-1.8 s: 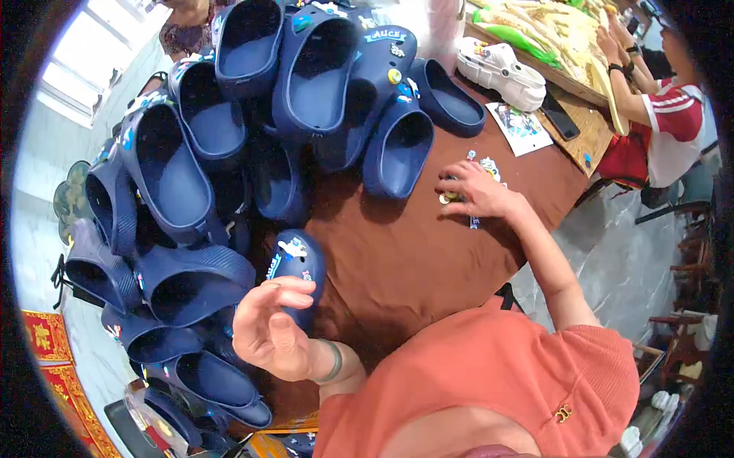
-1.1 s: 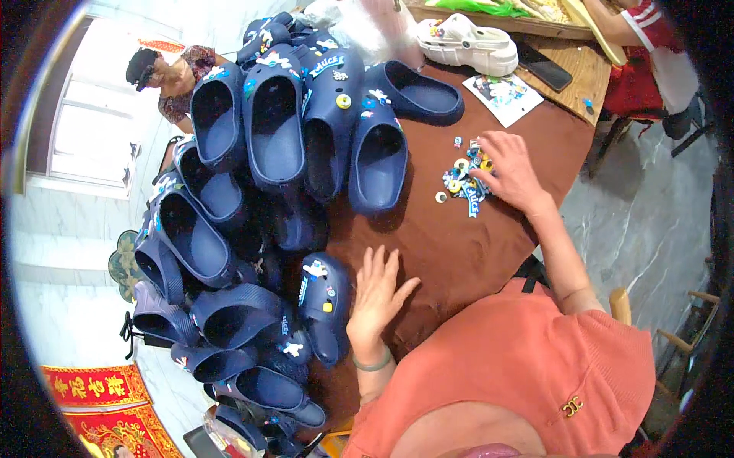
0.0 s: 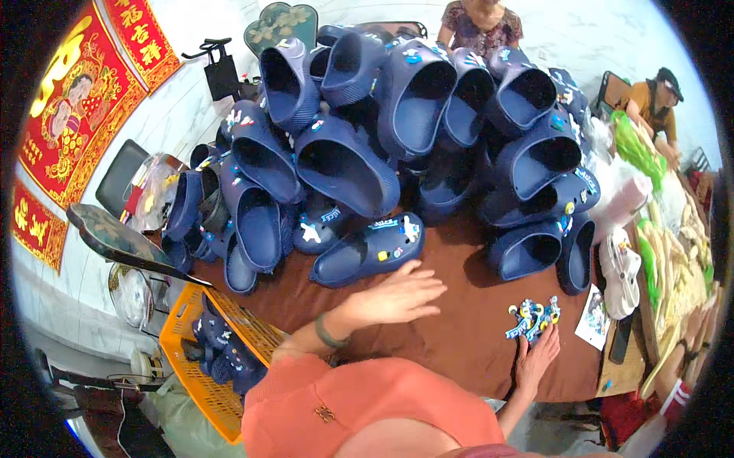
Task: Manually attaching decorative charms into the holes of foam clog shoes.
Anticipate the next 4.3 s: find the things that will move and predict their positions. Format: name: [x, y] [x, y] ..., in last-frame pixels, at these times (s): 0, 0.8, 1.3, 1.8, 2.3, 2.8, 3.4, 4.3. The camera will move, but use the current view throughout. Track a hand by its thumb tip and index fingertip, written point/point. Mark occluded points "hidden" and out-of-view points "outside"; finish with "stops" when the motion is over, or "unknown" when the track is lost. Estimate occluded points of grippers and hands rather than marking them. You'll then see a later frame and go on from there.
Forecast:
navy foam clog: [351, 66] [351, 73] [265, 51] [433, 323] [441, 321] [445, 317] [448, 319] [450, 322]
white cartoon dog charm: hidden hidden hidden [471, 315] [470, 322] [476, 321] [481, 323] [486, 321]
green leaf-shaped charm: hidden hidden hidden [440, 332] [436, 337] [445, 338] [449, 341] [456, 344]
blue flower charm: hidden hidden hidden [463, 329] [458, 336] [467, 335] [469, 338] [476, 337]
left hand: [436, 314]/[443, 286] [354, 63]/[348, 55] [262, 123]/[264, 112] [414, 300]/[437, 295] [402, 304]/[398, 303] [443, 332]/[449, 328] [447, 338]/[458, 332] [439, 342]/[459, 332]
right hand: [525, 337]/[553, 323] [521, 335]/[550, 323] [515, 335]/[549, 322] [518, 323]/[532, 311] [526, 330]/[538, 324] [527, 329]/[532, 322] [535, 330]/[541, 321] [501, 340]/[507, 328]

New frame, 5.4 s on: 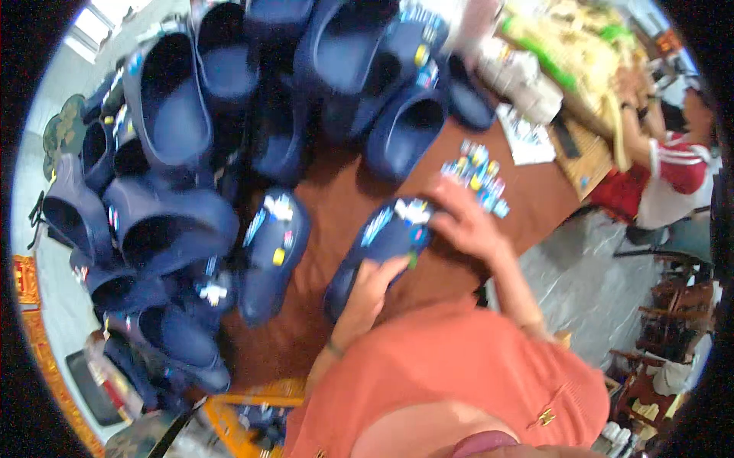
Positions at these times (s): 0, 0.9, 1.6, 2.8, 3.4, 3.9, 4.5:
navy foam clog: [378, 252] [385, 256] [375, 265] [371, 272] [389, 255] stops
blue Alice lettering charm: [376, 226] [387, 228] [378, 234] [381, 243] [451, 201] stops
left hand: [401, 257]/[415, 241] [409, 270]/[411, 259] [415, 270]/[413, 251] [414, 274]/[417, 259] [414, 266]/[418, 254] [409, 265]/[415, 258] [391, 243]/[407, 255]
right hand: [436, 221]/[432, 193] [437, 191]/[440, 178] [377, 244]/[383, 230] [390, 245]/[394, 237] [440, 225]/[433, 194] [427, 214]/[421, 206] [405, 276]/[420, 256]

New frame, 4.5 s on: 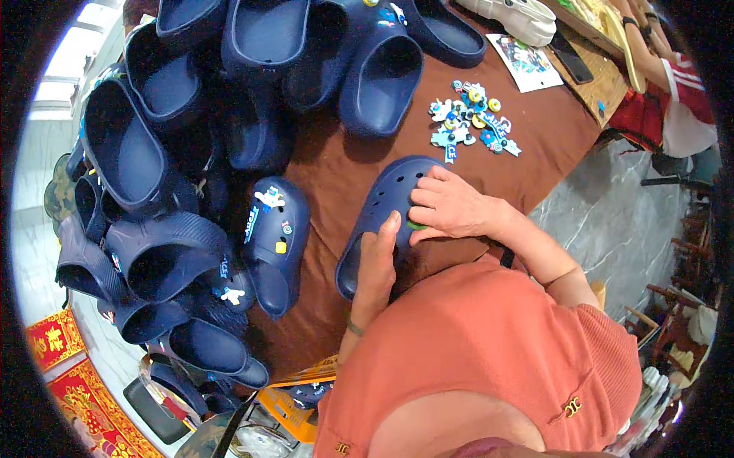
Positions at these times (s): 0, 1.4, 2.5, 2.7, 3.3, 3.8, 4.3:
green leaf-shaped charm: [416, 226] [425, 232] [424, 234] [433, 213] [458, 154] [473, 112] hidden
left hand: [391, 209]/[413, 218] [392, 217]/[392, 239] [397, 217]/[406, 220] [424, 228]/[417, 231] [411, 222]/[410, 216] [415, 219]/[413, 211] [414, 218]/[414, 212]
right hand: [415, 241]/[427, 216] [417, 246]/[421, 227] [424, 235]/[422, 231] [428, 238]/[428, 235] [476, 127]/[485, 117] [468, 114]/[475, 107] [457, 111]/[452, 94]

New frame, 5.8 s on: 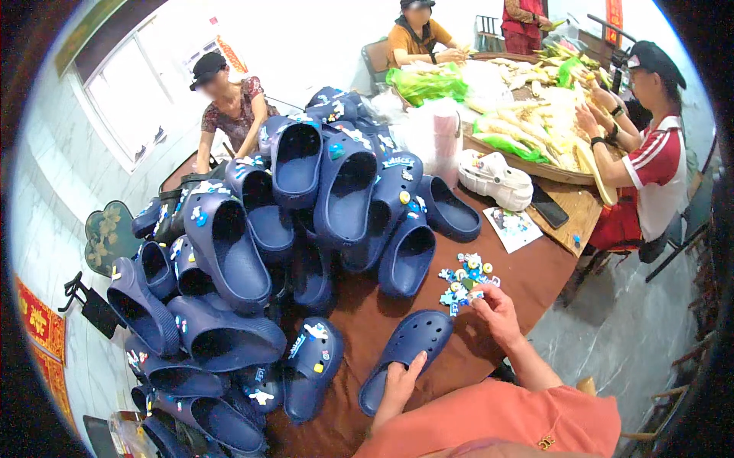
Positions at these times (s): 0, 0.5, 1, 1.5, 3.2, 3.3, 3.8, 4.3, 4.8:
navy foam clog: [407, 355] [406, 356] [397, 368] [396, 365] [396, 357] [395, 361] [396, 354] stops
white cartoon dog charm: [473, 295] [474, 300] [434, 332] [416, 329] [434, 333] [433, 336] [421, 323] stops
left hand: [422, 353]/[423, 356] [417, 356]/[421, 368] [416, 369]/[421, 364] [421, 365]/[423, 354] [422, 375]/[422, 365] [416, 373]/[418, 360] [412, 361]/[413, 346] stops
right hand: [472, 302]/[470, 293] [479, 297]/[476, 286] [437, 342]/[431, 325] [432, 339]/[422, 328] [436, 339]/[425, 311] [438, 327]/[434, 305] [448, 312]/[446, 303] [435, 338]/[428, 327] [428, 332]/[417, 319]

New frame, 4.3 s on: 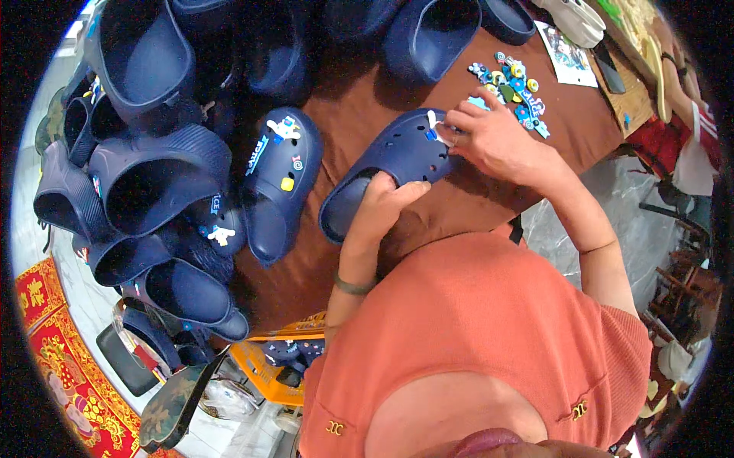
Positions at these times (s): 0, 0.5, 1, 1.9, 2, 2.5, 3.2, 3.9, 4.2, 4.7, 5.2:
navy foam clog: [390, 169] [396, 167] [399, 168] [402, 164] [395, 168] [398, 170] [394, 166] [380, 178] [379, 178] [392, 175] [407, 173]
white cartoon dog charm: [435, 127] [436, 131] [442, 129] [441, 128] [434, 132] [437, 134] [441, 125] hidden hidden hidden [455, 140]
pink and blue number 10 charm: hidden hidden hidden [520, 83] [541, 65] [710, 257] [485, 121] [406, 141] stops
left hand: [426, 185]/[427, 161] [422, 185]/[422, 161] [424, 187]/[426, 159] [426, 182]/[425, 159] [417, 189]/[418, 163] [417, 189]/[420, 171] [396, 156]/[393, 193] [425, 182]/[415, 204] [422, 182]/[413, 202] [410, 175]/[395, 207] [408, 172]/[397, 202]
right hand: [456, 154]/[449, 135] [449, 143]/[436, 120] [490, 78]/[493, 66] [523, 85]/[517, 72] [543, 68]/[537, 53] unknown

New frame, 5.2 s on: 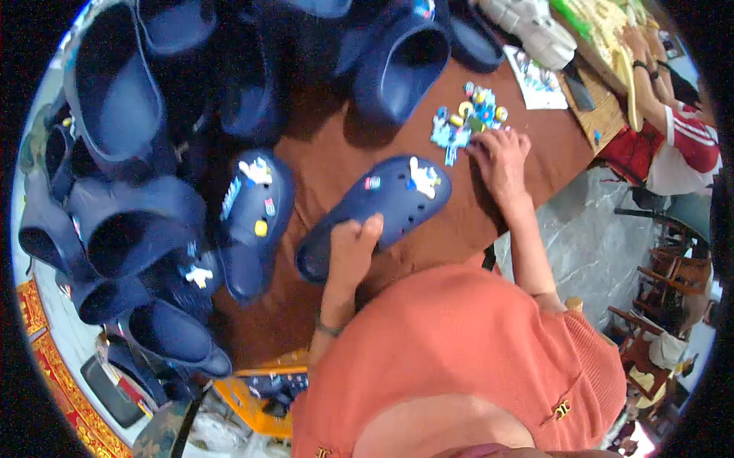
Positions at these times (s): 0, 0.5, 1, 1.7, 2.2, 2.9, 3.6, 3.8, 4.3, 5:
navy foam clog: [376, 213] [375, 215] [373, 211] [373, 208] [352, 230] [352, 227] [360, 223] [369, 210] stops
white cartoon dog charm: [422, 179] [417, 183] [418, 177] [430, 173] hidden hidden hidden [415, 170] [401, 164] [403, 165]
pink and blue number 10 charm: [372, 182] [370, 189] [371, 181] [381, 175] hidden hidden [376, 183] [366, 178] [355, 176] [354, 179]
pale blue heart charm: hidden [476, 141] [659, 233] [477, 152] [374, 192] [367, 205] [363, 196] [352, 193] [341, 193] [342, 196]
left hand: [378, 213]/[368, 241] [371, 216]/[357, 248] [374, 211]/[360, 241] [407, 224]/[390, 226] [407, 238]/[402, 231] [411, 237]/[402, 238] [395, 223]/[394, 227] [384, 217]/[385, 219] [374, 211]/[379, 218] [371, 210]/[366, 234]
right hand: [474, 147]/[477, 138] [478, 149]/[481, 137] [657, 237]/[659, 216] [472, 160]/[473, 142] [382, 196]/[374, 181] [386, 212]/[376, 200] [408, 177]/[401, 169] [492, 124]/[495, 117] [453, 155]/[463, 139] [457, 129]/[458, 116]

